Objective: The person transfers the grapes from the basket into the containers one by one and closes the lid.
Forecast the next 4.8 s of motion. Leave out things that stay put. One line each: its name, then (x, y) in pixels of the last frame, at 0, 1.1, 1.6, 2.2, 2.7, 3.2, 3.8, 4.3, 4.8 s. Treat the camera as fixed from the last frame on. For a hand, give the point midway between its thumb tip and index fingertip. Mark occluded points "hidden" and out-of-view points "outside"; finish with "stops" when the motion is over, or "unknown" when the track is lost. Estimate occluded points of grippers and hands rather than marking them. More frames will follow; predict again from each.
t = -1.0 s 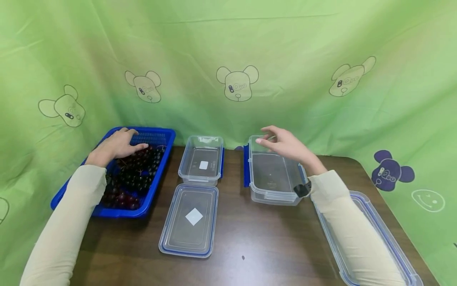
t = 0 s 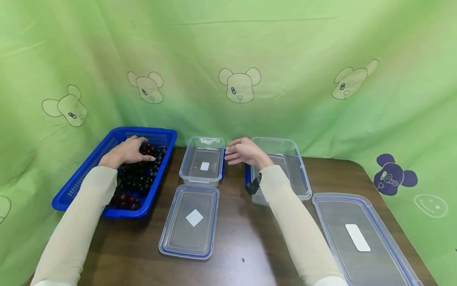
small red grape bunch: (146, 152) (146, 152) (144, 151) (142, 150) (138, 148) (139, 142) (147, 136) (158, 129) (173, 126)
left hand: (163, 149) (160, 152) (158, 153) (155, 150) (152, 145) (152, 139) (161, 131) (169, 122) (186, 119)

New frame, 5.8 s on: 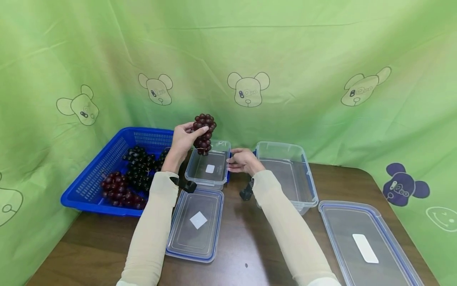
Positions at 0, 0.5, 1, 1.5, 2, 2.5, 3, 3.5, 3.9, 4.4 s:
small red grape bunch: (204, 133) (210, 142) (215, 150) (217, 156) (217, 162) (216, 166) stops
left hand: (217, 126) (224, 137) (230, 144) (233, 151) (232, 159) (232, 164) (232, 166) (230, 162) (228, 157) (219, 128)

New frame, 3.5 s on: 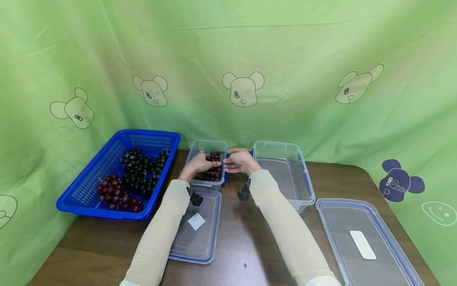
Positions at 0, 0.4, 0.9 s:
left hand: (227, 162) (224, 157) (215, 129)

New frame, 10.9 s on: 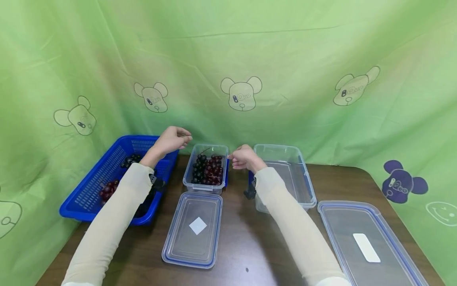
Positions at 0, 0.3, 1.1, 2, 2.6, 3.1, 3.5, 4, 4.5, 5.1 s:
large black grape bunch: (132, 162) (132, 162) (132, 162) (132, 162) (141, 167) (140, 168) (139, 167) (139, 167) (138, 168) (140, 164)
left hand: (203, 137) (190, 135) (162, 138) (145, 149) (145, 156) (146, 160) (150, 161) (150, 164) (146, 163) (150, 159)
right hand: (241, 157) (251, 146) (296, 147) (317, 162) (318, 164) (315, 166) stops

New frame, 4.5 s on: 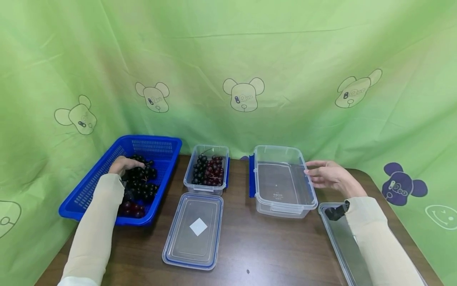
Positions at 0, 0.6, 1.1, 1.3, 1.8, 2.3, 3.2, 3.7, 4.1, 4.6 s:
large black grape bunch: (141, 168) (143, 165) (144, 163) (144, 160) (145, 151) (144, 147) (154, 140) (163, 136) (175, 135) (193, 136)
left hand: (146, 163) (151, 160) (151, 157) (149, 154) (157, 148) (153, 145) (163, 139) (177, 132) (189, 131) (206, 132)

